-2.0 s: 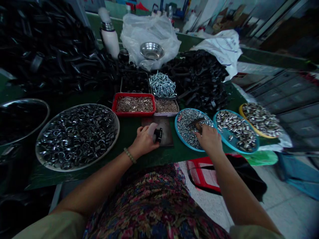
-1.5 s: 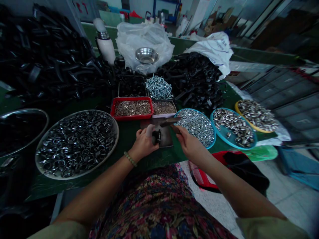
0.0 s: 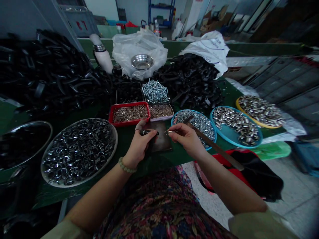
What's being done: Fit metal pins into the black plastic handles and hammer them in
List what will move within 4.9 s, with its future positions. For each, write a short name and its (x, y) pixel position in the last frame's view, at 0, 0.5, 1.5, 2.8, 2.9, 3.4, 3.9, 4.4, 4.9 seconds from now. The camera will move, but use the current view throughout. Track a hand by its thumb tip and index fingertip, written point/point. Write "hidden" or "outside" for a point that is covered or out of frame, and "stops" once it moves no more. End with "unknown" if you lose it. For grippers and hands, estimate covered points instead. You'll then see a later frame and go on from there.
curved black plastic handle: (151, 137) (150, 138) (155, 139) (152, 140) (152, 141) (137, 139) (149, 143) (149, 143) (153, 141)
curved black plastic lever handle: hidden hidden hidden (178, 159) (178, 160) (156, 131) (148, 132) (148, 132) (155, 131)
silver metal sleeve: (167, 132) (156, 131) (149, 129) hidden hidden (149, 133) (161, 136) stops
left hand: (156, 130)/(146, 121) (156, 138)/(145, 121) (156, 133)/(154, 128) (155, 143)/(152, 140) (155, 145)/(152, 142) (145, 138)/(145, 127) (137, 117)/(140, 114) (135, 107)/(136, 102) (151, 134)/(153, 120)
right hand: (170, 134)/(170, 131) (158, 131)/(157, 129) (182, 93)/(187, 91) (159, 133)/(164, 144) (158, 134)/(163, 145) (149, 113)/(146, 119) (140, 111)/(138, 110) (165, 129)/(165, 130) (164, 135)/(164, 134)

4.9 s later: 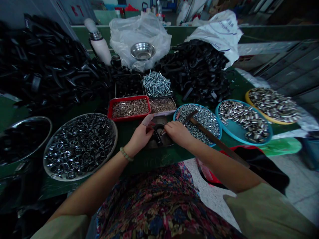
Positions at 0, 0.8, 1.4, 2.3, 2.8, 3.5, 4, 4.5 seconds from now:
wooden-handled hammer: (208, 134) (183, 133) (183, 131) (199, 133) (207, 135) stops
curved black plastic lever handle: (156, 127) (155, 127) (155, 127) (159, 139) stops
left hand: (152, 130)/(153, 116) (153, 141)/(157, 132) (151, 141)/(155, 130) (159, 102)/(158, 105) (156, 111)/(158, 110) (152, 131)/(152, 131) (152, 138)/(155, 133) (152, 138)/(155, 134)
right hand: (165, 131)/(165, 130) (181, 133)/(176, 126) (180, 130)/(176, 122) (164, 104)/(163, 103) (165, 108)/(161, 108) (158, 121)/(158, 123) stops

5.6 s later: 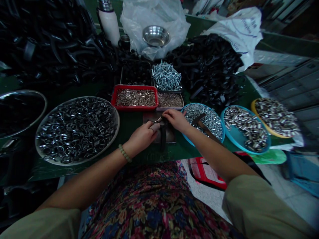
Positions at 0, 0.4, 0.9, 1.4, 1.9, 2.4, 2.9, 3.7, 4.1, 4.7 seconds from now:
wooden-handled hammer: (212, 135) (212, 135) (208, 132) (187, 120) (184, 118) (174, 127) (192, 128) (189, 133) (190, 134) (186, 135)
left hand: (156, 133)/(159, 129) (156, 133)/(159, 129) (156, 134)/(160, 128) (155, 134)/(159, 128) (155, 135)/(159, 128) (165, 98)/(164, 100) (169, 102)/(169, 102) (161, 124)/(162, 124) (161, 126)/(158, 126) (159, 130)/(160, 128)
right hand: (164, 114)/(162, 116) (165, 120)/(163, 120) (207, 129)/(210, 122) (182, 124)/(177, 116) (179, 122)/(175, 115) (177, 135)/(172, 126) (190, 131)/(186, 123) (188, 134)/(184, 127) (189, 136)/(185, 129) (186, 138)/(182, 131)

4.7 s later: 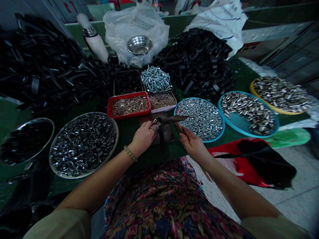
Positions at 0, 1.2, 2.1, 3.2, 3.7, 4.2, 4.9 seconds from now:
wooden-handled hammer: (181, 131) (214, 129) stops
curved black plastic handle: (155, 130) (154, 130) (158, 137) (118, 142) hidden hidden hidden
curved black plastic lever handle: (162, 137) (165, 131) (173, 139) (120, 140) hidden hidden hidden
silver bolt: hidden hidden hidden hidden hidden (161, 92) (166, 111)
left hand: (155, 131)/(156, 129) (43, 130)/(43, 128) (88, 121)/(89, 117) (111, 142)/(110, 134) unknown

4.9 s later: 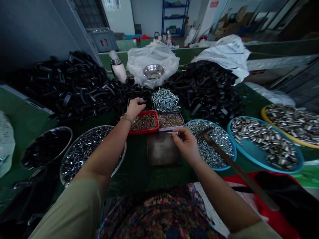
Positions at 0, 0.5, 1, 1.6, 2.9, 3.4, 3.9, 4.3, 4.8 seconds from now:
silver bolt: (174, 133) (166, 146) (157, 153) (153, 157) (209, 156) (191, 160) (181, 175) (168, 153) (166, 153)
small black plastic knob: (142, 103) (162, 146) (152, 157) (156, 165) (213, 167) (199, 168) (182, 171) (175, 158) (174, 159)
left hand: (145, 106)/(146, 103) (165, 150)/(163, 137) (153, 160)/(151, 155) (121, 138)/(121, 138) (204, 151)/(207, 147) (188, 161)/(189, 160) (162, 164)/(173, 173) (163, 153)/(165, 148) (156, 155)/(158, 134)
right hand: (173, 135)/(173, 133) (165, 148)/(161, 144) (163, 150)/(164, 147) (157, 166)/(155, 163) (217, 170)/(212, 163) (199, 170)/(194, 163) (182, 168)/(179, 165) (176, 157)/(174, 153) (174, 160)/(172, 154)

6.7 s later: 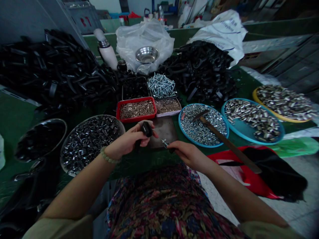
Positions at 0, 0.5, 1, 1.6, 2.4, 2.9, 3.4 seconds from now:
wooden-handled hammer: (221, 137) (221, 137) (221, 137) (221, 137) (221, 137) (221, 137) (209, 126)
silver bolt: (165, 143) (168, 139) (171, 146) hidden hidden hidden hidden
small black plastic knob: (171, 149) (173, 146) (176, 150) (176, 142) hidden hidden hidden
curved black plastic handle: (144, 131) (154, 139) (162, 143) (163, 143) (162, 134) stops
left hand: (152, 140)/(155, 129) (159, 136)/(153, 129) (170, 147)/(165, 135) (172, 151)/(165, 134) (162, 142)/(165, 132) (163, 141)/(161, 126) (164, 141)/(161, 127)
right hand: (175, 152)/(167, 149) (178, 151)/(168, 146) (177, 151)/(174, 146) (172, 149)/(171, 141) (144, 106)/(140, 105) (167, 127)/(167, 128) (203, 125)/(207, 119)

